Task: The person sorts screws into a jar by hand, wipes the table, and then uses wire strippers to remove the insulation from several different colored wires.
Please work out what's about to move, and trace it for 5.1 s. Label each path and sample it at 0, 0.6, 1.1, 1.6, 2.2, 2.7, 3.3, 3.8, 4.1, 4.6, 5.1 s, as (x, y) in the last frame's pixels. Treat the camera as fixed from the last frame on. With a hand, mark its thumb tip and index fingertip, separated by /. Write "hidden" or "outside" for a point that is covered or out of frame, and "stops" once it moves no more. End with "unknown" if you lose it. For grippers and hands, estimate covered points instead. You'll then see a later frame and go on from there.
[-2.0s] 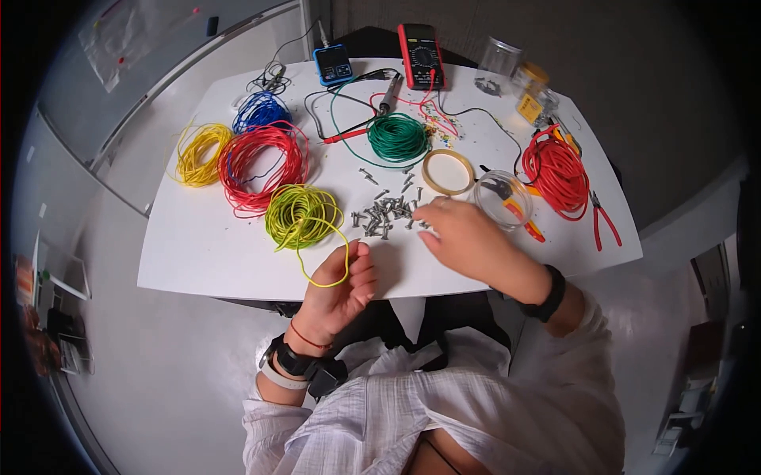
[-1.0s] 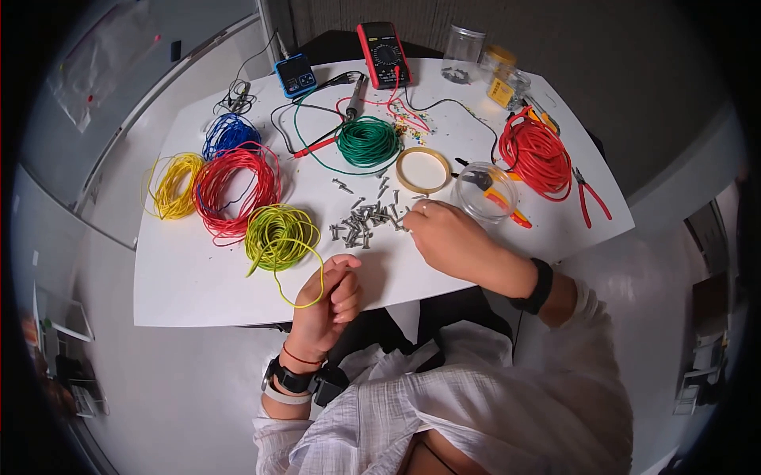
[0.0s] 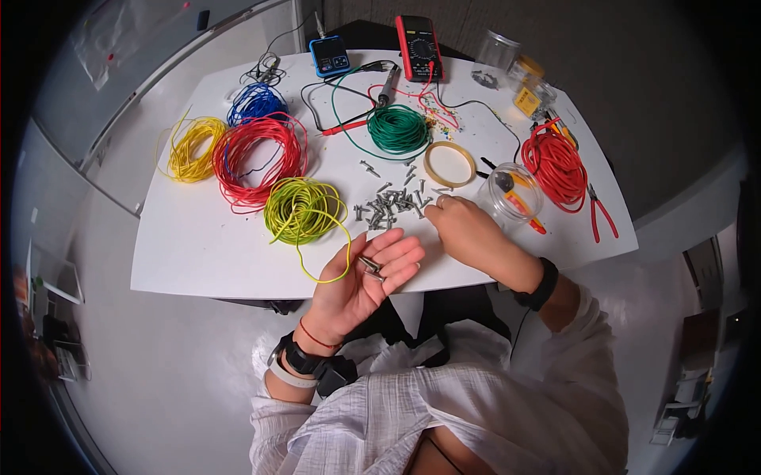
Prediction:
handful of silver screws: (372, 268) (388, 263) (381, 266) (374, 270) (380, 271) (385, 271) (365, 274) (370, 270) (373, 267) (379, 263) (383, 258)
left hand: (359, 237)/(398, 230) (386, 243)/(414, 237) (356, 250)/(377, 250) (362, 244)/(398, 225) (375, 250)/(407, 230) (368, 240)/(404, 243) (362, 248)/(384, 249) (362, 244)/(371, 252) (365, 237)/(377, 246) (380, 234)/(398, 237) (383, 230)/(404, 232)
right hand: (444, 226)/(436, 220) (422, 254)/(413, 246) (443, 235)/(442, 228) (425, 233)/(419, 225) (443, 226)/(442, 213) (408, 264)/(403, 258) (437, 207)/(435, 196) (415, 207)/(411, 201) (424, 199)/(420, 196) (429, 192)/(423, 190) (428, 193)/(422, 192)

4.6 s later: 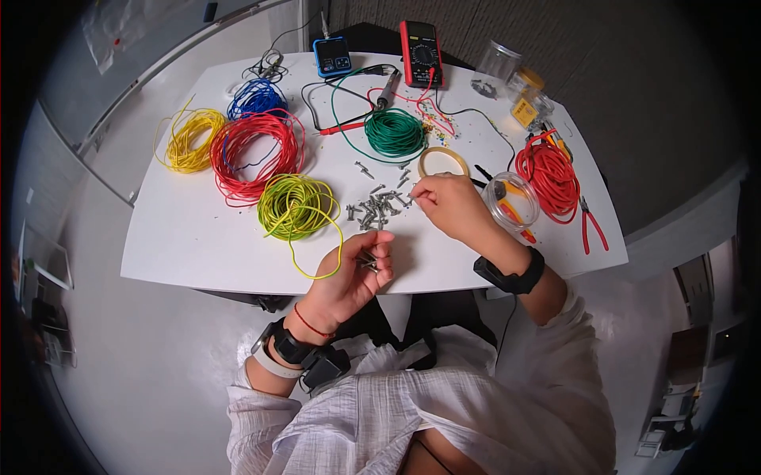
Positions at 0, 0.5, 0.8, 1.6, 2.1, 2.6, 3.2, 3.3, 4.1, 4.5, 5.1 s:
silver screw: hidden hidden (423, 227) (396, 237) (407, 242) (376, 268) (392, 248) (395, 243) (416, 223) (427, 222) hidden
left hand: (371, 234)/(389, 237) (375, 230)/(396, 233) (377, 229)/(398, 231) (369, 221)/(401, 224) (338, 282)/(355, 283) (349, 277)/(352, 254) (386, 257)/(384, 242) (388, 245)/(386, 237) (325, 326)/(319, 326) (267, 371)/(262, 361) (394, 230)/(389, 226)
right hand: (422, 196)/(417, 194) (421, 197)/(415, 195) (421, 195)/(419, 192) (412, 239)/(403, 232) (429, 240)/(418, 234) (396, 262)/(386, 259) (408, 244)/(397, 243) (412, 240)/(401, 237) (425, 220)/(422, 214) (437, 225)/(434, 216) (435, 226)/(433, 217)

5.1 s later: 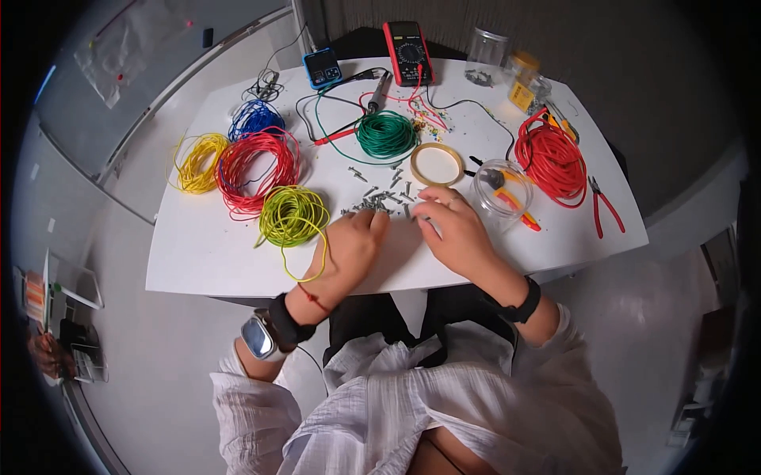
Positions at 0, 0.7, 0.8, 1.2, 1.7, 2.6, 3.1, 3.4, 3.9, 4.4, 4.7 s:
left hand: (381, 229)/(376, 227) (396, 225)/(374, 187) (393, 220)/(374, 187) (380, 209)/(370, 201) (414, 139)/(408, 141) (519, 197)/(527, 188) (376, 303)/(385, 286) (354, 287)/(363, 272) (345, 230)/(356, 214) (344, 242)/(349, 229) (344, 239)/(350, 230)
right hand: (423, 223)/(419, 213) (507, 244)/(511, 236) (507, 243)/(511, 236) (501, 247)/(503, 237) (533, 219)/(544, 203) (530, 222)/(539, 203) (472, 257)/(463, 240) (400, 217)/(395, 211) (389, 209)/(382, 207) (517, 152)/(513, 145) (526, 176)/(519, 169)

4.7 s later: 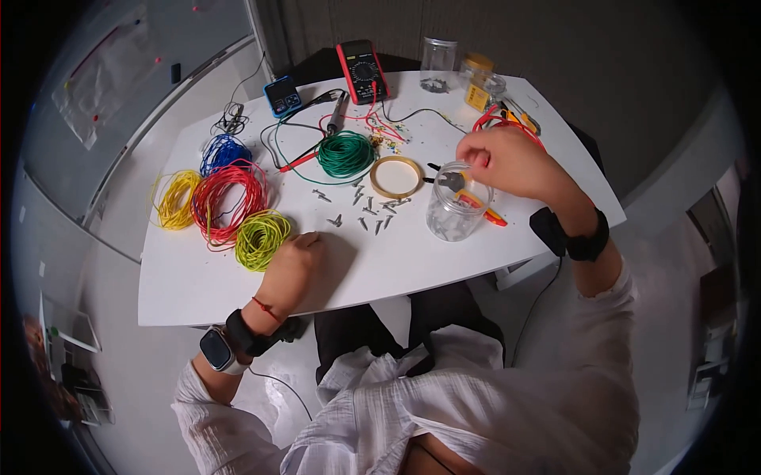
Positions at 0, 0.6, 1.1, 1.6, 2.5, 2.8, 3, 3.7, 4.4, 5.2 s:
silver screw: hidden hidden hidden hidden (321, 245) hidden hidden hidden (404, 261) (411, 279)
left hand: (314, 258)/(318, 249) (309, 243)/(317, 239) (404, 253)/(408, 241) (322, 267)/(326, 243) (312, 272)/(320, 252) (309, 269)/(321, 253) (309, 265)/(316, 260) (395, 279)/(407, 274) (396, 270)/(412, 259) (402, 298)/(399, 271)
right hand: (477, 174)/(469, 169) (413, 263)/(408, 260) (400, 221)/(380, 225) (475, 154)/(477, 157) (434, 273)/(435, 270) (444, 255)/(445, 252) (442, 258)/(443, 253) (399, 270)/(401, 268) (400, 266)/(393, 260) (427, 272)/(425, 273)

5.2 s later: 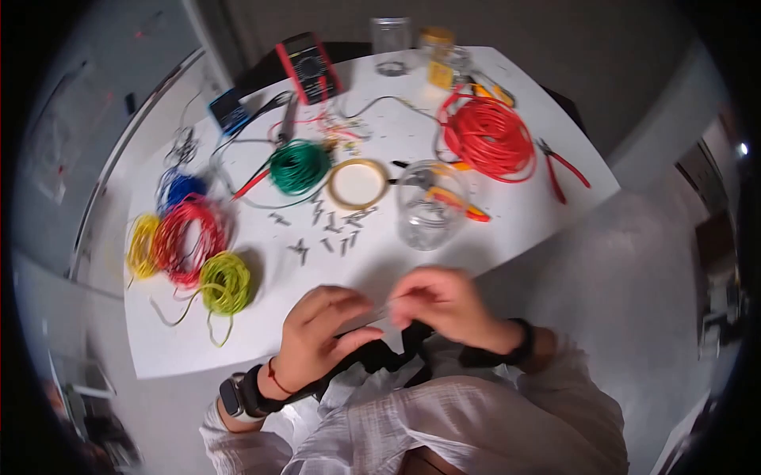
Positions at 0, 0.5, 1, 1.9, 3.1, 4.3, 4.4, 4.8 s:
left hand: (376, 334)/(366, 308) (297, 263)/(304, 242) (290, 280)/(296, 271) (337, 214)/(340, 200) (320, 253)/(327, 240) (309, 211)/(300, 206) (305, 212)/(294, 205) (283, 213)/(273, 212)
right hand: (400, 303)/(398, 302) (468, 186)/(463, 170) (407, 287)/(403, 284) (410, 301)/(411, 297) (405, 301)/(407, 298) stops

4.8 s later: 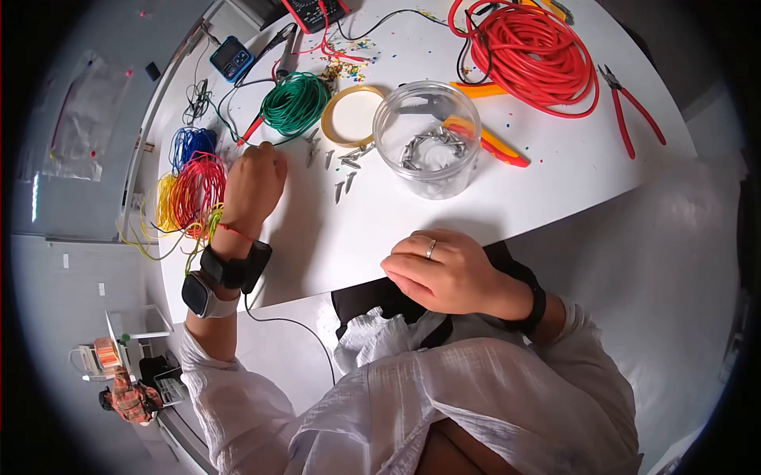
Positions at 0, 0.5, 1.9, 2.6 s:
left hand: (279, 157)/(269, 158) (276, 175)/(273, 168) (304, 159)/(306, 142) (301, 161)/(306, 152)

